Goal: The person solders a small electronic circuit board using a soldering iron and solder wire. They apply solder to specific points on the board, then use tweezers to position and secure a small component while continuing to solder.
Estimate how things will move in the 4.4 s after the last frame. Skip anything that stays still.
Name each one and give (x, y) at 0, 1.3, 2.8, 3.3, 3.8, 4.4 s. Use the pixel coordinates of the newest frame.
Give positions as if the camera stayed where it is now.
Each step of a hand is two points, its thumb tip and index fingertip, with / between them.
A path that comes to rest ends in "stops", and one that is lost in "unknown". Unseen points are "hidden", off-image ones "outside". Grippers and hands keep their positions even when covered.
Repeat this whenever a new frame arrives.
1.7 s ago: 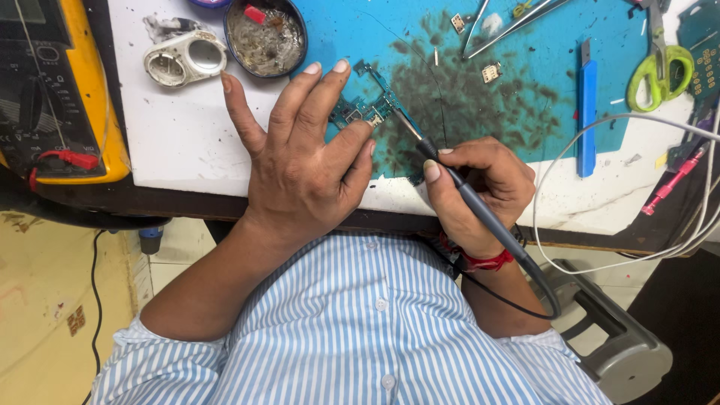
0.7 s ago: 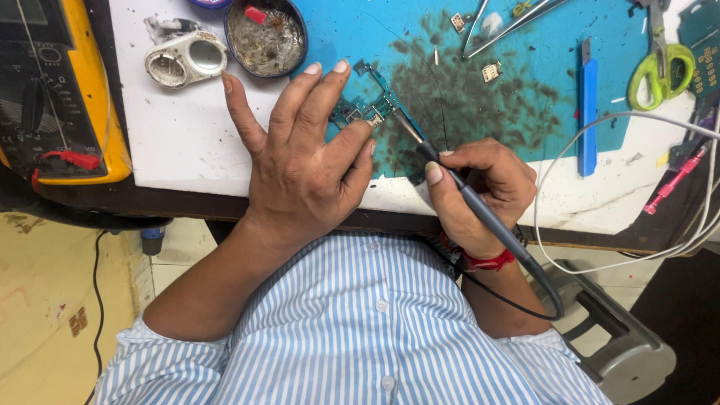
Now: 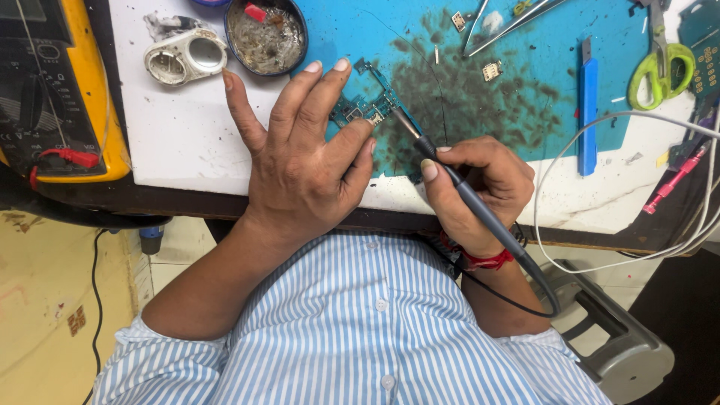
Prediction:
right hand: (430, 161)/(445, 153) (430, 160)/(443, 150) (426, 158)/(439, 147) (425, 159)/(437, 146) (421, 157)/(438, 141) (415, 165)/(429, 148)

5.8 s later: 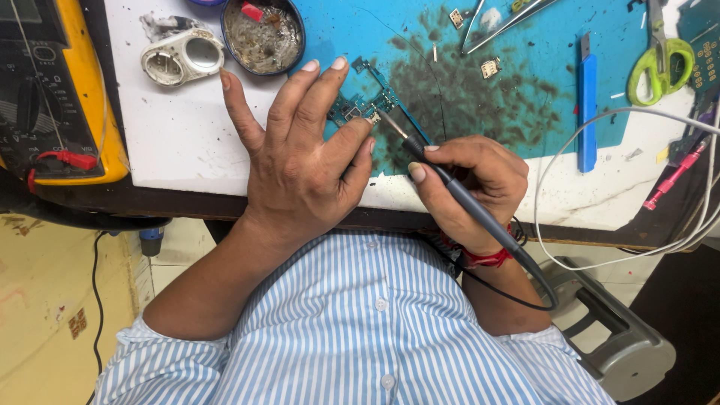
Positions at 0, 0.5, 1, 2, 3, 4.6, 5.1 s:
dark grey soldering iron: (460, 194) (461, 195) (461, 195) (466, 196) (477, 192) (469, 190) (469, 188)
right hand: (416, 166)/(432, 153) (419, 166)/(434, 154) (421, 166)/(435, 154) (431, 164)/(440, 157) (441, 155)/(454, 149) (433, 155)/(445, 146) (433, 154)/(445, 146)

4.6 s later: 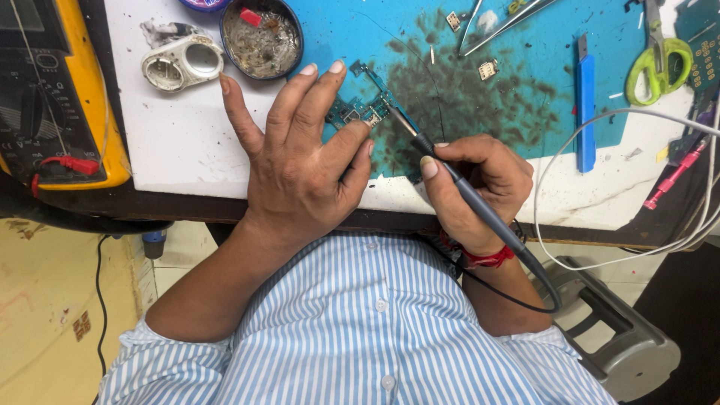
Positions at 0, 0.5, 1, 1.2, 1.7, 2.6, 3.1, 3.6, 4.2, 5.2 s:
dark grey soldering iron: (467, 192) (467, 191) (466, 190) (465, 192) (464, 191) (465, 192) (458, 198) (475, 215) (465, 196) (464, 194)
right hand: (431, 158)/(443, 150) (431, 158)/(443, 149) (429, 158)/(441, 147) (429, 160)/(440, 152) (426, 160)/(437, 149) (428, 163)/(441, 150) (429, 159)/(440, 150) (443, 167)/(454, 159) (425, 160)/(442, 155) (427, 158)/(442, 153)

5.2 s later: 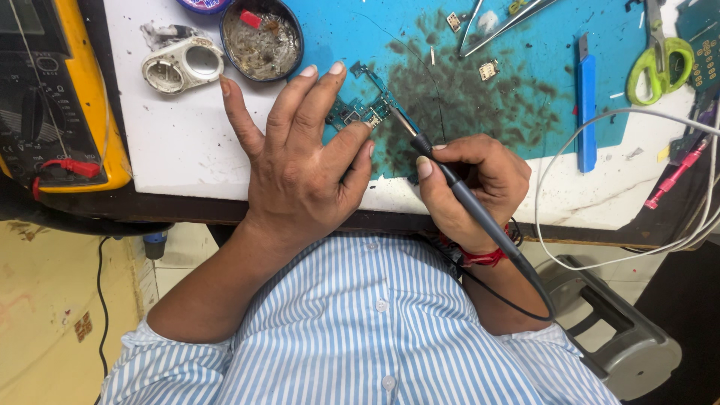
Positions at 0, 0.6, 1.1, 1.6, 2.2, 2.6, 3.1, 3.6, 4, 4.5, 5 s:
right hand: (427, 158)/(442, 153) (426, 157)/(440, 151) (424, 156)/(438, 150) (421, 156)/(437, 150) (419, 160)/(435, 153) (417, 165)/(432, 157) (415, 163)/(430, 155) (413, 163)/(428, 153) stops

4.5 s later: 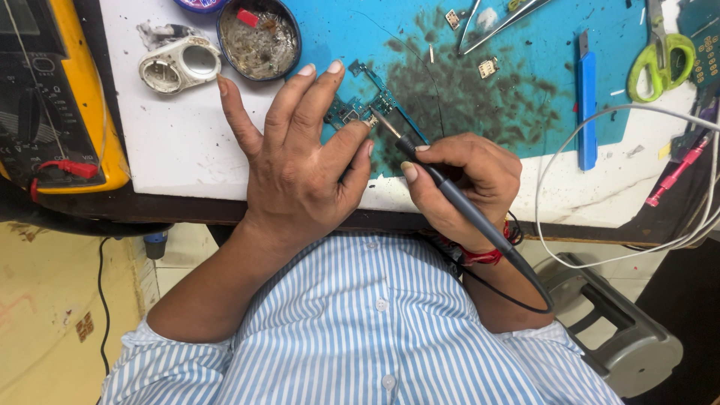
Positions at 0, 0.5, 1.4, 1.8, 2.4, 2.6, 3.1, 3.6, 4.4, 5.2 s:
right hand: (409, 164)/(424, 151) (410, 164)/(424, 150) (419, 168)/(435, 160) (416, 166)/(431, 157) (414, 166)/(428, 154) (415, 167)/(428, 156) (415, 166)/(430, 156) (424, 171)/(440, 164) (420, 168)/(436, 160) (417, 166)/(431, 156)

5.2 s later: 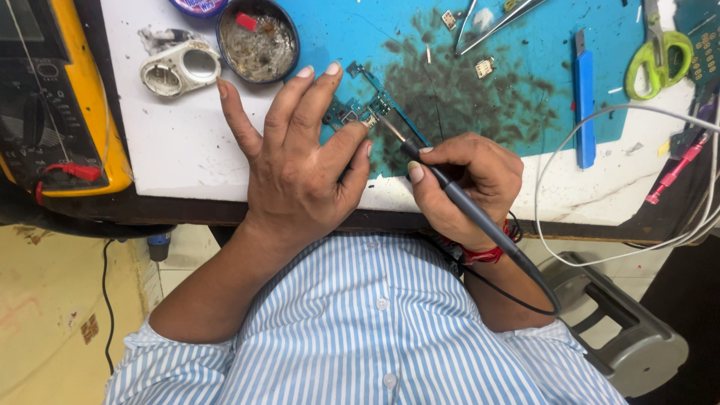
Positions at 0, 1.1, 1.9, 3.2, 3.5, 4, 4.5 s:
dark grey soldering iron: (459, 196) (455, 193) (468, 186) (476, 200) (464, 220) (456, 213) (456, 210)
left hand: (366, 147)/(357, 137) (366, 145)/(358, 136) (365, 144)/(359, 127) (368, 149)/(356, 88) (341, 117)/(338, 77) (353, 144)/(353, 124) (357, 145)/(355, 125)
right hand: (416, 166)/(430, 155) (413, 162)/(425, 151) (428, 149)/(443, 137) (440, 156)/(455, 145) (426, 183)/(442, 172) (415, 180)/(430, 168) (415, 175)/(429, 165)

